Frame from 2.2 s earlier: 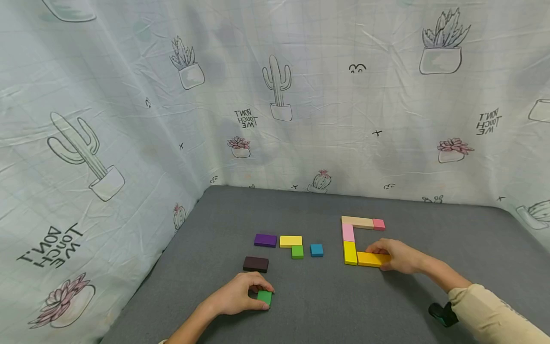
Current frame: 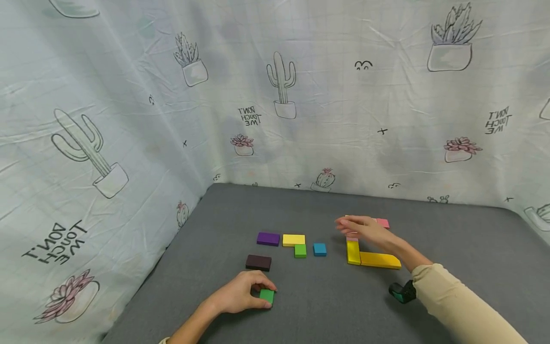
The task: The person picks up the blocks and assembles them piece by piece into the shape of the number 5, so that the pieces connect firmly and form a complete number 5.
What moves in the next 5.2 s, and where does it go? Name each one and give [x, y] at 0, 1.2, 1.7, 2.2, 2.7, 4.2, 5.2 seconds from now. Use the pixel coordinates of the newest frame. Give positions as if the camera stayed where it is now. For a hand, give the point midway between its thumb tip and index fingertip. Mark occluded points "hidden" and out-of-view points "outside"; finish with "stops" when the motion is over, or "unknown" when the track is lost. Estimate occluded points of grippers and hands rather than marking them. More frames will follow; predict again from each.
small blue block: [320, 249] [319, 249] [319, 249] [328, 240] [354, 228] [410, 264] [408, 262]
right hand: [339, 223] [312, 248] [312, 252] [322, 242] [348, 229] [405, 269] [402, 266]

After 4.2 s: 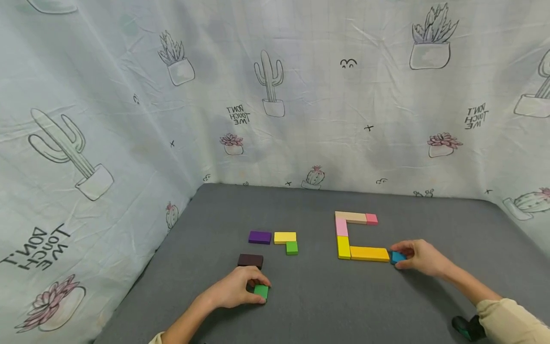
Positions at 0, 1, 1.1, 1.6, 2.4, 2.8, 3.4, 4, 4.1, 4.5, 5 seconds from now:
right hand: [393, 262] [390, 260] [389, 259] [387, 256] [385, 248] [369, 224] [334, 218] [301, 224] [298, 224] [286, 232] [277, 238]

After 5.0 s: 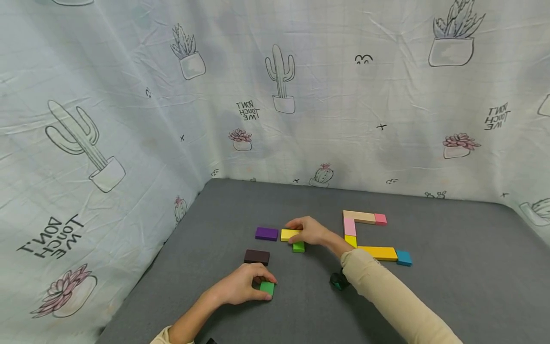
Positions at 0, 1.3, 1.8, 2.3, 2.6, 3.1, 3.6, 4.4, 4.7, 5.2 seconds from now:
pale yellow rectangular block: [291, 235] [302, 226] [326, 219] [354, 217] [370, 227] [398, 244] [416, 268] [411, 276] stops
right hand: [284, 235] [296, 223] [323, 215] [350, 211] [367, 221] [397, 239] [416, 263] [414, 276] stops

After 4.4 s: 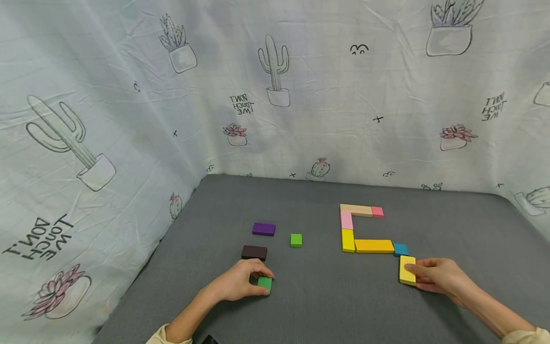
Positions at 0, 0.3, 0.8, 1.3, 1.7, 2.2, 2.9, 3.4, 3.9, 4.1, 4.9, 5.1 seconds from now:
right hand: [410, 269] [408, 269] [407, 267] [405, 267] [404, 266] [403, 266] [402, 265] [409, 250] [387, 223] [374, 219] [324, 212] [309, 215]

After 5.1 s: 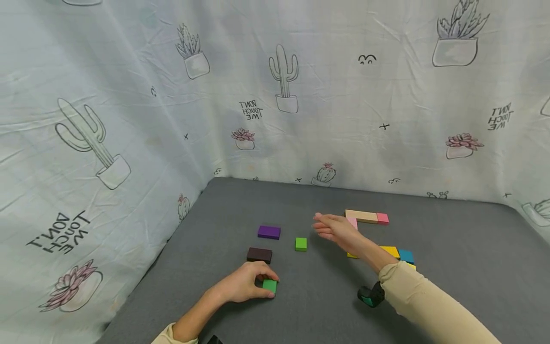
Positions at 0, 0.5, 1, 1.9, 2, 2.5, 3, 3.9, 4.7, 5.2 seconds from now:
dark brown rectangular block: [260, 255] [260, 255] [260, 255] [256, 253] [256, 254] [259, 250] [280, 241] [340, 221] [386, 235] [401, 248]
right hand: [315, 218] [286, 226] [265, 241] [250, 256] [250, 256] [252, 252] [270, 238] [337, 215] [387, 229] [405, 242]

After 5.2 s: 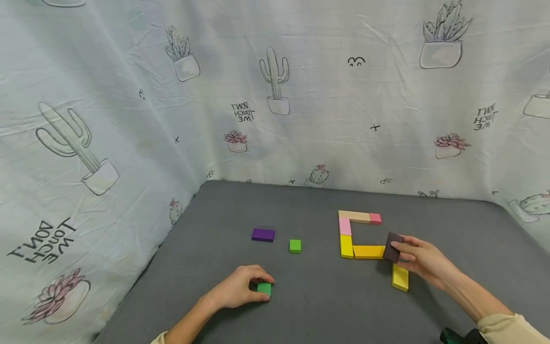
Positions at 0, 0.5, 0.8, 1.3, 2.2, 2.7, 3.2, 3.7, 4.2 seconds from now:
dark brown rectangular block: [394, 247] [405, 270] [411, 284] [404, 304] [399, 302] stops
right hand: [398, 241] [413, 264] [418, 281] [410, 300] [407, 300] [407, 297] [407, 298] [409, 296] [417, 278]

